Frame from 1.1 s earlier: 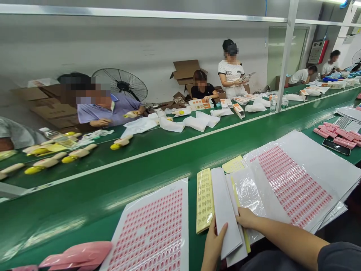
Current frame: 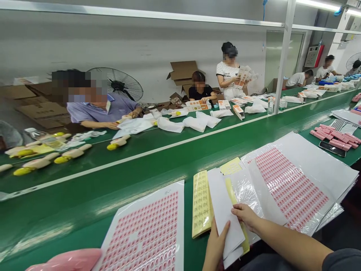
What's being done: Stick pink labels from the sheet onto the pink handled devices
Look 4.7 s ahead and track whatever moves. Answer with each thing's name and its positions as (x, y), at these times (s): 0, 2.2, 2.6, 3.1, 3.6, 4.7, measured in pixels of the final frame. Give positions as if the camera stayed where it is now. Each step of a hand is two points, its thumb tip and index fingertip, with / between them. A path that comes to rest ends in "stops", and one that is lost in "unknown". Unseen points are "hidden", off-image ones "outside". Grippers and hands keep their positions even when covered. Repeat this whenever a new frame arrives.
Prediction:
stack of white backing sheets: (226, 213) (232, 225) (237, 218) (254, 217) stops
left hand: (226, 218)/(220, 210) (219, 219)/(215, 208) (237, 216)/(233, 206) (234, 213)/(226, 200) (251, 212)/(254, 203) (244, 209)/(245, 195)

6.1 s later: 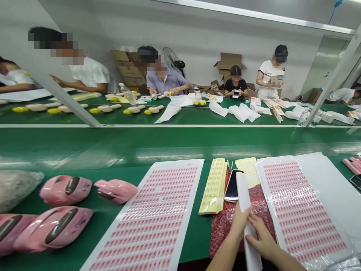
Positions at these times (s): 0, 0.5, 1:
stack of white backing sheets: (248, 218) (254, 201) (255, 204)
left hand: (250, 204)/(247, 197) (246, 212)/(238, 206) unknown
right hand: (248, 233)/(246, 214) (258, 205)/(256, 196) (247, 194)/(250, 183)

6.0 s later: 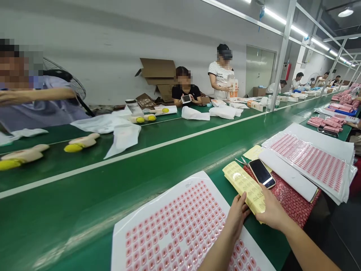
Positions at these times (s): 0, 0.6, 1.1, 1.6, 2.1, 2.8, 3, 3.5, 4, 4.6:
stack of yellow label sheets: (245, 188) (249, 190) (248, 190) (251, 194) (252, 195) (251, 196) (250, 195) (251, 195) (252, 195) (256, 197)
left hand: (246, 193)/(247, 193) (246, 192)/(231, 183) (246, 192)/(236, 183) unknown

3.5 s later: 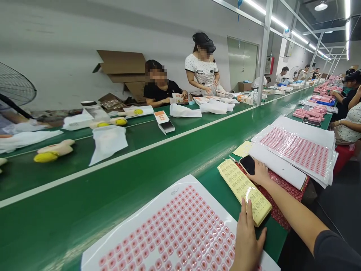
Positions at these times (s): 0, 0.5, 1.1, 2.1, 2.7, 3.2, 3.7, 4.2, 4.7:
black smartphone: (250, 167) (251, 168) (258, 170) stops
left hand: (256, 227)/(248, 201) (257, 226)/(247, 200) (250, 206)/(244, 200) (248, 213)/(244, 197) (259, 214)/(249, 195) outside outside outside unknown
right hand: (247, 174)/(254, 160) (249, 177)/(254, 160) (263, 184)/(261, 180) (260, 184)/(260, 185) (261, 187)/(259, 185) (212, 248)/(201, 240) outside outside outside/(254, 260)

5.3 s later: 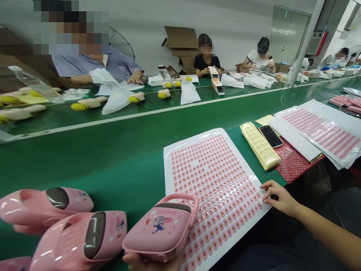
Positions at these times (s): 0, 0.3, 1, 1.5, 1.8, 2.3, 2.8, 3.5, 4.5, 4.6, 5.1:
pink handled device: (161, 228) (182, 219) (197, 218) (201, 218) (204, 218) (198, 222) (217, 224) (217, 227) (210, 228) (191, 230) (197, 229)
left hand: (114, 250)/(138, 219) (144, 248)/(178, 198) (169, 232)/(198, 206) (181, 227)/(200, 200) (183, 224)/(203, 202) (189, 222)/(202, 201) (230, 243)/(194, 208) (229, 245)/(199, 210) (192, 255)/(192, 212) (165, 246)/(191, 209) (188, 230)/(197, 203)
right hand: (263, 199)/(263, 202) (245, 183)/(243, 188) (216, 201)/(216, 209) (215, 205)/(213, 201) (229, 197)/(226, 183) (261, 209)/(254, 206) (233, 205)/(236, 206) (216, 221)/(220, 224) (225, 191)/(220, 185) (225, 221)/(221, 205) (214, 221)/(208, 225)

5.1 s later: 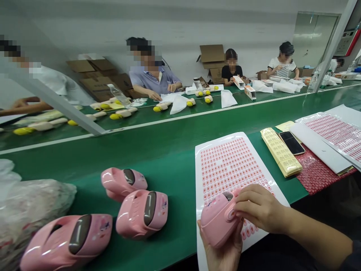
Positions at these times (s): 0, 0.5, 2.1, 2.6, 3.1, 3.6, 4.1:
pink handled device: (222, 218) (226, 218) (246, 122) (251, 118) stops
pink handled device: (142, 213) (142, 213) hidden (201, 203) (218, 207) (210, 205) (222, 205)
right hand: (237, 213)/(232, 215) (241, 213)/(237, 217) (247, 117)/(249, 116) (209, 183)/(204, 178) (261, 207)/(257, 197) (270, 221)/(266, 210) (258, 190)/(258, 194)

